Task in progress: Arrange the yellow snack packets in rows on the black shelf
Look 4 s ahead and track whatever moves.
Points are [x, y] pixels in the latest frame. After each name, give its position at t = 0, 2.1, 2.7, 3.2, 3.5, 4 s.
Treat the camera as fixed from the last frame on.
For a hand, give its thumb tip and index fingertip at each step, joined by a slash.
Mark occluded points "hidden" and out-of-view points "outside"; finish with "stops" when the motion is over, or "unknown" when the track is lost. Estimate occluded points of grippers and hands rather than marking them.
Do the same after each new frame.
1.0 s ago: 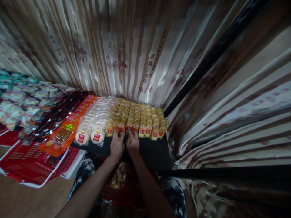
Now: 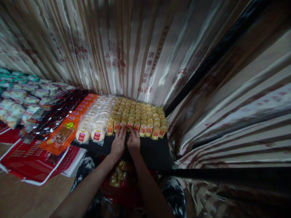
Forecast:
yellow snack packet with red label: hidden hidden [122, 170] [127, 170] [127, 166] [136, 161]
left hand: [124, 138]/[127, 128] [121, 169]/[119, 167] [118, 174]/[119, 170] [123, 173]/[120, 167] [122, 176]/[120, 162] [135, 181]/[134, 172]

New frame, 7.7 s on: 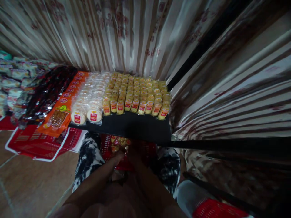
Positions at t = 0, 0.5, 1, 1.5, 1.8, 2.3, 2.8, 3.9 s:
yellow snack packet with red label: hidden hidden hidden [133, 153] [144, 143] [154, 121] [157, 112] [157, 112]

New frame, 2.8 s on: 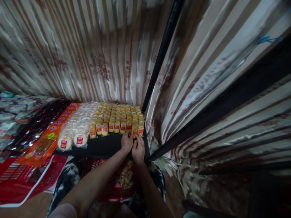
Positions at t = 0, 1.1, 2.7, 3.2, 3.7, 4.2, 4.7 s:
yellow snack packet with red label: hidden hidden hidden [110, 170] [114, 164] [124, 137] [128, 131]
left hand: [132, 136]/[132, 134] [130, 137]/[132, 134] [106, 175]/[106, 175] [106, 176]/[107, 169] [110, 171]/[112, 165] [122, 141]/[122, 137] [127, 135]/[125, 132]
right hand: [136, 142]/[135, 134] [135, 143]/[134, 134] [107, 168]/[107, 169] [113, 169]/[113, 165] [116, 162]/[116, 155] [127, 149]/[125, 141] [134, 143]/[133, 134]

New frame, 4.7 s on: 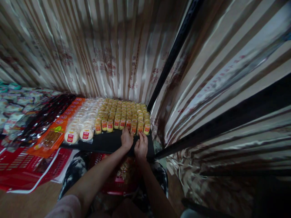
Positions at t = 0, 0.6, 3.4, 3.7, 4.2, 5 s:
yellow snack packet with red label: hidden hidden [110, 159] [109, 162] [120, 142] [128, 128]
left hand: [132, 133]/[131, 129] [132, 134]/[133, 132] [108, 163]/[108, 159] [107, 166]/[107, 159] [117, 144]/[116, 137] [126, 130]/[125, 124]

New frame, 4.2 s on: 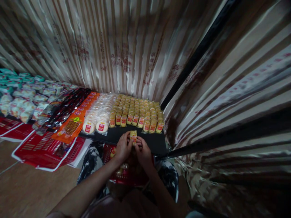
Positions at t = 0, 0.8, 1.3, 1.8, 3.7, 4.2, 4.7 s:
yellow snack packet with red label: [133, 137] [141, 125] stops
left hand: [131, 139]/[131, 132] [139, 126]/[138, 121] [140, 126]/[139, 126] [141, 128]/[142, 125] [119, 159]/[120, 160] [118, 158]/[118, 156] [116, 148]/[116, 150]
right hand: [136, 143]/[136, 137] [147, 134]/[145, 128] stops

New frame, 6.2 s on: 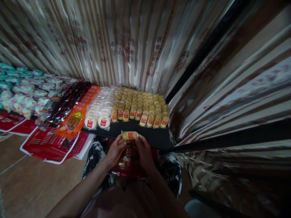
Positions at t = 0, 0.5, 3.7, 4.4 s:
yellow snack packet with red label: [130, 136] [133, 128] [138, 118] [138, 118]
yellow snack packet with red label: hidden hidden [126, 151] [126, 134]
left hand: [128, 142]/[127, 134] [133, 133]/[131, 128] [127, 153]/[127, 150] [125, 138]/[123, 130]
right hand: [137, 138]/[136, 135] [139, 128]/[141, 121] [130, 146]/[129, 147] [134, 137]/[134, 130]

